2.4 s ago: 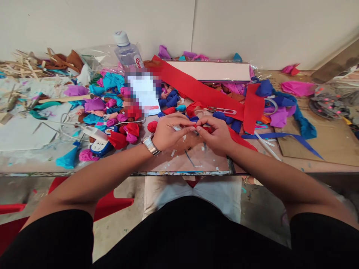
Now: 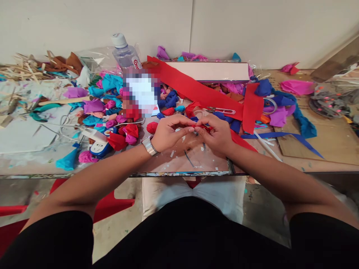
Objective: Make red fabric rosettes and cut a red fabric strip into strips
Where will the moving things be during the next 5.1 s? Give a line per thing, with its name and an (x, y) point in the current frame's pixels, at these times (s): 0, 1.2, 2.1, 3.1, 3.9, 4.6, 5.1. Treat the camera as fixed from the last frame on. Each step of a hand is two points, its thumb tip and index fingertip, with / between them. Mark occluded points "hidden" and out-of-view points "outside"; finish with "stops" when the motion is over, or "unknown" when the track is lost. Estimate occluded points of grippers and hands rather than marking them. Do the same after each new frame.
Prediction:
left hand: (196, 130)/(195, 125) (195, 128)/(193, 123) (194, 127)/(192, 118) (195, 129)/(195, 124) stops

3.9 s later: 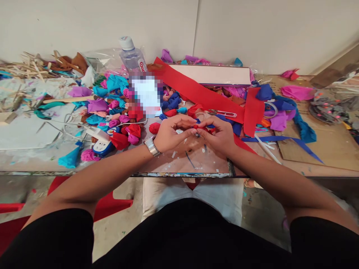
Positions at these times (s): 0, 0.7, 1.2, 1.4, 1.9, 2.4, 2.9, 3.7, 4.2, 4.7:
left hand: (198, 132)/(195, 124) (198, 132)/(195, 126) (197, 130)/(196, 124) (196, 129)/(197, 123) (197, 130)/(196, 124) (197, 132)/(195, 122) (195, 127)/(194, 120) (198, 135)/(198, 120) (199, 135)/(201, 113) (197, 131)/(198, 117)

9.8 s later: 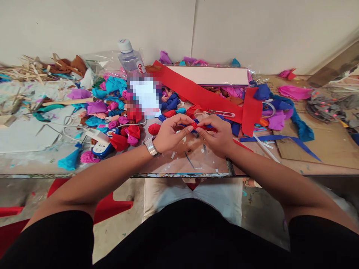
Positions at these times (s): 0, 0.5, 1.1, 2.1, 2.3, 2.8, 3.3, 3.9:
narrow red fabric strip: (203, 129) (203, 128) (203, 127) (202, 128) (201, 127) (200, 126) (209, 127) (214, 109)
left hand: (196, 128)/(193, 124) (194, 125)/(191, 121) (195, 125)/(192, 123) (193, 128)/(194, 121) (193, 125)/(193, 121) (193, 123)/(193, 121) (184, 110)/(183, 118) (178, 104)/(179, 116)
right hand: (196, 130)/(197, 129) (195, 132)/(197, 124) (196, 130)/(197, 126) (196, 129)/(197, 129) (197, 129)/(197, 127) (194, 131)/(195, 124) (189, 144)/(187, 143) (201, 124)/(199, 123)

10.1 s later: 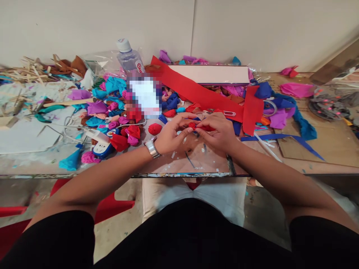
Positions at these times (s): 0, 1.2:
left hand: (194, 132)/(196, 118) (195, 136)/(201, 111)

